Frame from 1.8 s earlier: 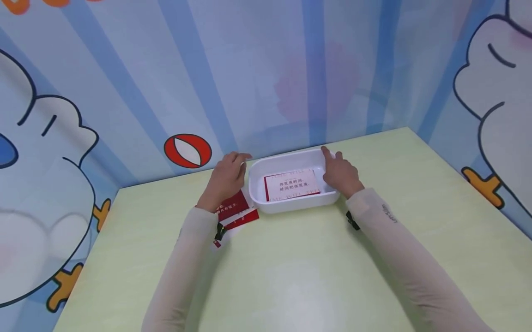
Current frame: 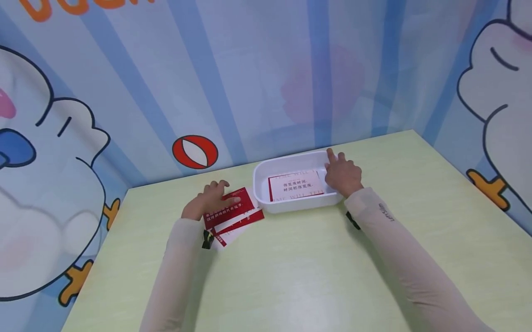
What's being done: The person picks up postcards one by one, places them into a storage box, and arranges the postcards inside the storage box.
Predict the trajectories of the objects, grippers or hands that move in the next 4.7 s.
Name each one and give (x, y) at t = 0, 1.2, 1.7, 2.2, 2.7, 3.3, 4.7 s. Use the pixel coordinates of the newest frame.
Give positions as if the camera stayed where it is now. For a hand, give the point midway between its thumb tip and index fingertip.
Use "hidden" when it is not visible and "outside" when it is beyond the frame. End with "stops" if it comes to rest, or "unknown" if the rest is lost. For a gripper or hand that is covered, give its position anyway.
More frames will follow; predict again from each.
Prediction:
red postcard with white text: (229, 207) (229, 207) (230, 207) (230, 207) (228, 210) (229, 209) (225, 197)
left hand: (235, 192) (233, 205) (233, 205) (232, 205) (232, 204) (231, 202) (224, 184)

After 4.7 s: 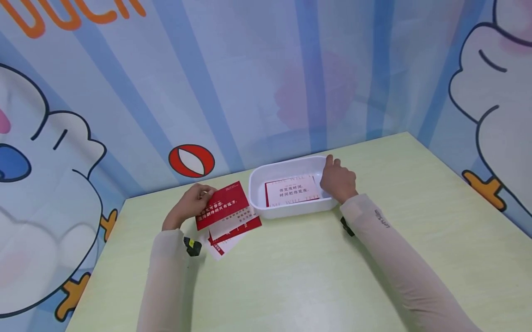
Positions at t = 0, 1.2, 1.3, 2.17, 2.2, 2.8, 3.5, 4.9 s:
red postcard with white text: (221, 205) (243, 194) (246, 193) (269, 183) (269, 183) (278, 180) (286, 183) (293, 185)
left hand: (220, 191) (238, 182) (240, 180) (258, 171) (259, 171) (266, 168) (274, 172) (284, 187)

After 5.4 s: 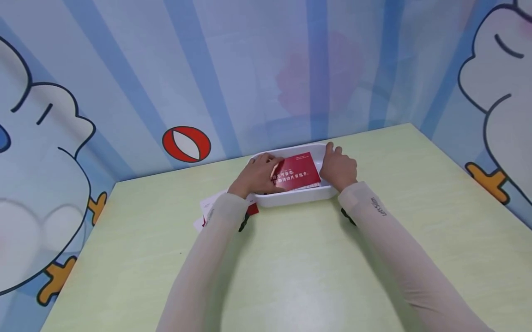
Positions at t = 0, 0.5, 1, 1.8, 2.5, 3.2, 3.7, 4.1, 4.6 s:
white postcard with red text: (210, 203) (210, 203) (210, 203) (210, 203) (210, 203) (210, 203) (210, 203) (226, 203) (226, 203)
left hand: (283, 175) (283, 176) (283, 176) (280, 164) (271, 154) (240, 162) (232, 186) (231, 196) (229, 196)

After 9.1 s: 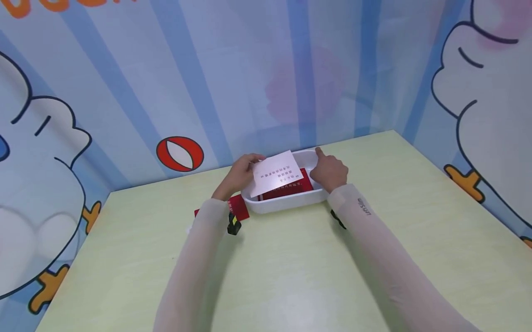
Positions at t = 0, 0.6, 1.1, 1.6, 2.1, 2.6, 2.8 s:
white postcard with red text: (275, 173) (278, 175) (280, 178) (282, 178) stops
left hand: (259, 164) (264, 165) (270, 168) (276, 175) stops

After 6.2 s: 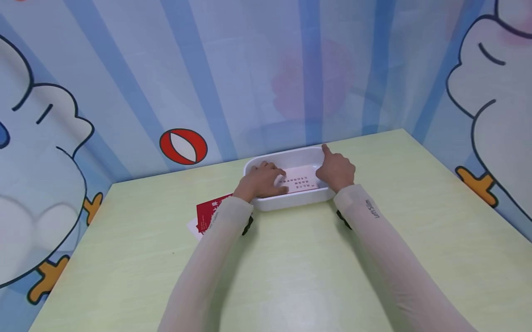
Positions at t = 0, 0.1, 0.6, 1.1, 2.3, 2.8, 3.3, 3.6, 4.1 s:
left hand: (285, 181) (285, 181) (285, 179) (284, 174) (271, 165) (258, 165) (241, 168) (238, 177) (235, 192)

